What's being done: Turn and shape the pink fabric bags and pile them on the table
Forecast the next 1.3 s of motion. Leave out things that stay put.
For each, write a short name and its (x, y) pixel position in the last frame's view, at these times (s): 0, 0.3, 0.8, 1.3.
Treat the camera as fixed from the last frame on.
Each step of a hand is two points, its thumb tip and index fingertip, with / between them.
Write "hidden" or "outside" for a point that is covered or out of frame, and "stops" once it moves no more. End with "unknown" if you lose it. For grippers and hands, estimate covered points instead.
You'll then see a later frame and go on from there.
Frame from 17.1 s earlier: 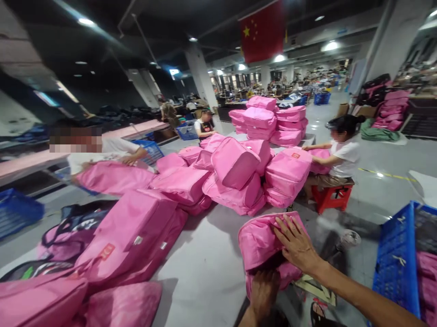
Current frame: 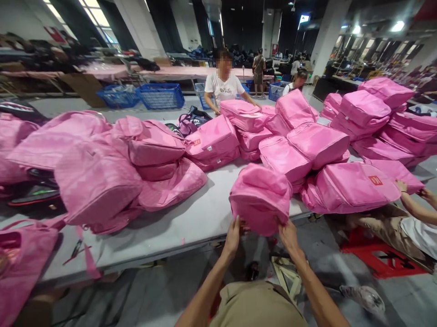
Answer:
pink fabric backpack: (261, 199) (262, 204) (260, 211) (261, 213)
left hand: (238, 217)/(243, 223) (237, 204)/(230, 201) (249, 224)/(249, 224) (240, 255)/(252, 245)
right hand: (277, 217)/(274, 219) (295, 213)/(291, 203) (263, 193)/(268, 184) (266, 184)/(273, 178)

